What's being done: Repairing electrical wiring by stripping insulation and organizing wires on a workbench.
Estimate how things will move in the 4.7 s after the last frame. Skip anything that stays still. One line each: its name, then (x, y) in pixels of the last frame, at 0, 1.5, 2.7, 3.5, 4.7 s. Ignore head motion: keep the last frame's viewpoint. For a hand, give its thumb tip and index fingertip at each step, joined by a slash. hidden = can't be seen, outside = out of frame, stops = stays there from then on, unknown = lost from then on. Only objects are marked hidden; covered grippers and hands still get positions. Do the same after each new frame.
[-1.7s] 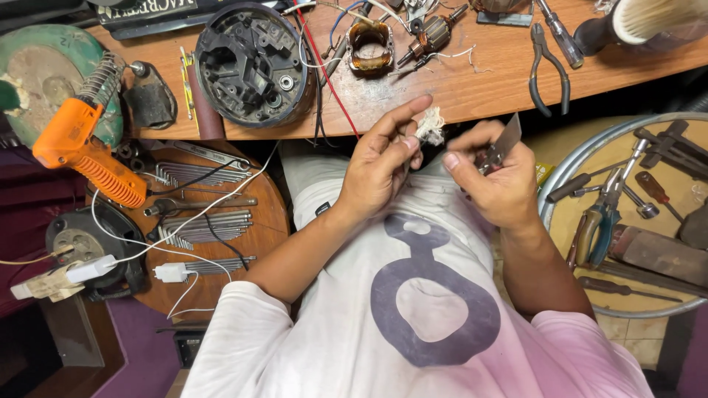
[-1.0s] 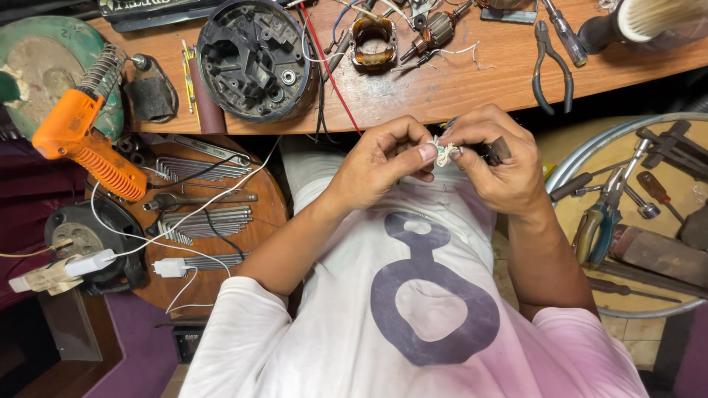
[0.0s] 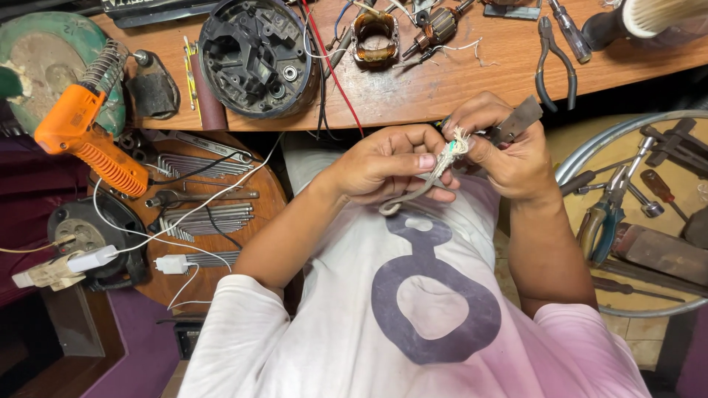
grey electrical cable with frayed white end: (448, 157) (450, 151) (456, 123) (449, 127) (444, 133)
red utility knife: (494, 137) (499, 132) (499, 142) (487, 139) (481, 165)
left hand: (432, 158)/(445, 162) (439, 166)/(439, 144) (427, 147)/(436, 144) (441, 155)/(439, 152) (440, 156)/(439, 159)
right hand: (457, 138)/(455, 134) (471, 127)/(468, 122) (501, 98)/(495, 97) (454, 141)/(469, 122) (440, 159)/(465, 142)

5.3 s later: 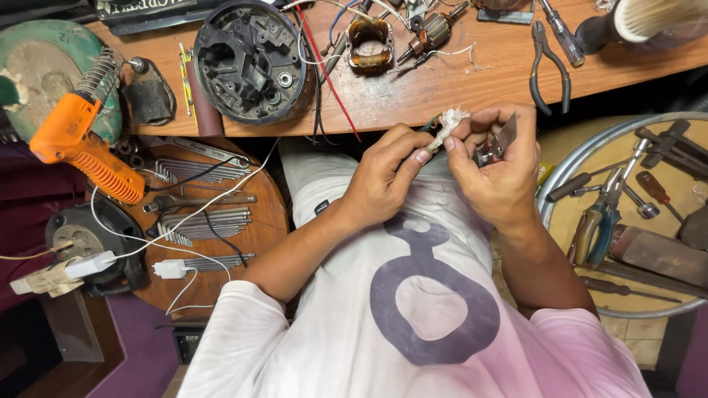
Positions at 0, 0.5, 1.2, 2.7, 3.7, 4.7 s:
grey electrical cable with frayed white end: (445, 129) (443, 146) (435, 130) (412, 138) (430, 147) (417, 168)
red utility knife: (491, 150) (484, 147) (490, 158) (446, 98) stops
left hand: (426, 150)/(439, 146) (433, 165)/(441, 163) (422, 159)/(433, 133) (402, 161)/(412, 155) (422, 169)/(427, 159) (415, 190)/(416, 180)
right hand: (450, 135)/(478, 116) (468, 144)/(487, 123) (449, 161)/(460, 130) (440, 106)/(430, 80) (436, 159)/(456, 148) (423, 176)/(439, 183)

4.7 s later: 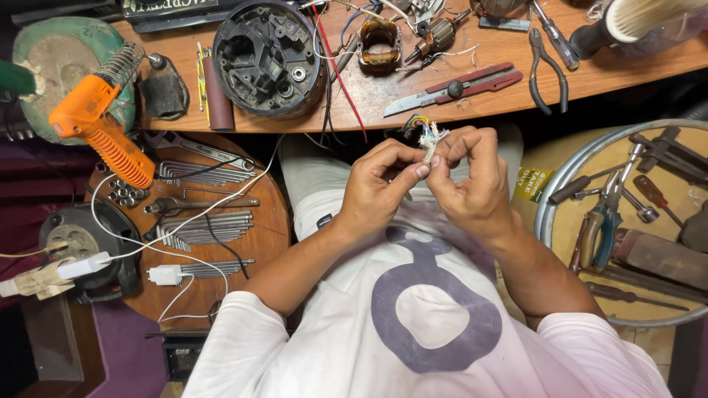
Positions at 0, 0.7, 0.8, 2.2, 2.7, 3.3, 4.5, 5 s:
grey electrical cable with frayed white end: (430, 145) (437, 136) (439, 134) (445, 136) (442, 140) (445, 146) (445, 150) (451, 170)
left hand: (427, 167)/(429, 158) (432, 160)/(436, 147) (428, 154)/(433, 142) (434, 158)/(438, 146) (428, 149)/(436, 138) (437, 158)/(443, 149) (428, 163)/(438, 155) (441, 162)/(447, 164)
right hand: (435, 153)/(452, 157) (442, 144)/(454, 153) (448, 144)/(462, 152) (448, 145)/(471, 144) (468, 147)/(494, 138) (449, 145)/(468, 156) (481, 140)/(503, 122) (459, 165)/(479, 139)

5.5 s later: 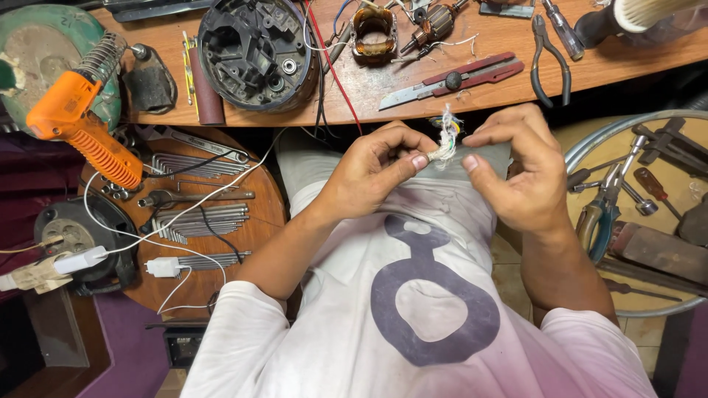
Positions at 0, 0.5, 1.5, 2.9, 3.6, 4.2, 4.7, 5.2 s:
grey electrical cable with frayed white end: (446, 145) (446, 150) (433, 143) (424, 134) (433, 139) (437, 133) (441, 156) (439, 149)
left hand: (422, 165)/(432, 156) (431, 167)/(440, 159) (417, 146)/(422, 150) (420, 153)/(425, 145) (419, 152)/(423, 150) (425, 155)/(428, 147) (431, 166)/(437, 165) (422, 164)/(429, 160)
right hand: (464, 156)/(469, 141) (449, 164)/(450, 166) (444, 157)/(469, 148) (462, 142)/(468, 135) (468, 156)/(499, 144) (448, 136)/(469, 133) (457, 161)/(484, 134) (455, 160)/(477, 136)

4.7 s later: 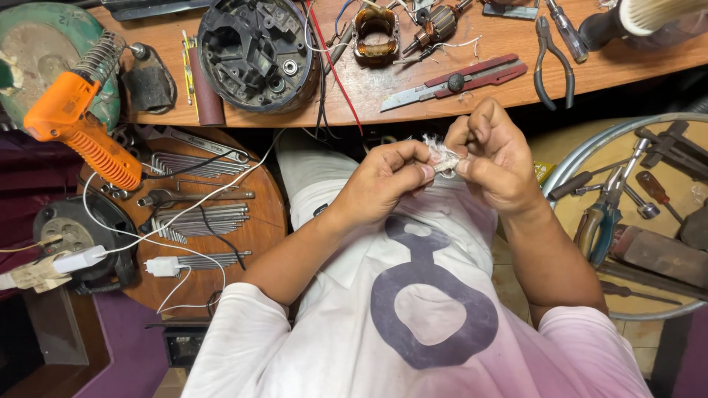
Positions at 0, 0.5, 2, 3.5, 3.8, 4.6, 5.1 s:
grey electrical cable with frayed white end: (442, 160) (441, 154) (439, 157) (433, 141) (435, 140) (450, 158) (460, 177)
left hand: (432, 170)/(439, 170) (424, 169)/(430, 164) (426, 170)/(428, 174) (413, 138)/(408, 113) (434, 158)/(432, 150) (432, 165)/(438, 153) (437, 185)/(446, 175)
right hand: (459, 165)/(487, 138) (456, 165)/(480, 141) (454, 168)/(473, 142) (449, 148)/(465, 132) (452, 151)/(478, 123) (488, 161)/(502, 122) (451, 131)/(447, 120)

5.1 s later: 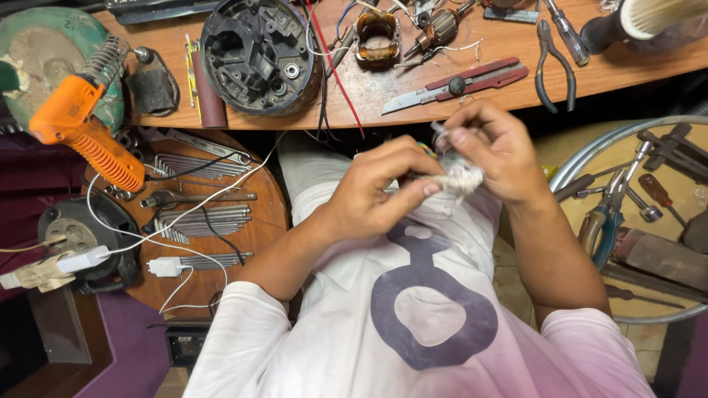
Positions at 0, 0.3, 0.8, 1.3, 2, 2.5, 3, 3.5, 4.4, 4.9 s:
grey electrical cable with frayed white end: (458, 179) (450, 149) (411, 124) (444, 163) (433, 152) (423, 144) (425, 145) (427, 142) (443, 144) (440, 158)
left hand: (435, 188)/(444, 177) (436, 176)/(441, 167) (393, 143)/(402, 141) (438, 186)/(439, 167) (416, 152)/(426, 148) (408, 137)/(414, 139) (410, 136)/(415, 135) (417, 132)/(424, 132) (434, 145)/(437, 135) (430, 156)/(435, 157)
right hand: (449, 133)/(446, 121) (450, 155)/(453, 150) (453, 192)/(465, 180) (451, 171)/(453, 165) (442, 158)/(449, 153) (445, 190)/(455, 184) (440, 169)/(449, 163) (444, 180)/(454, 187) (457, 142)/(456, 130) (452, 150)/(462, 154)

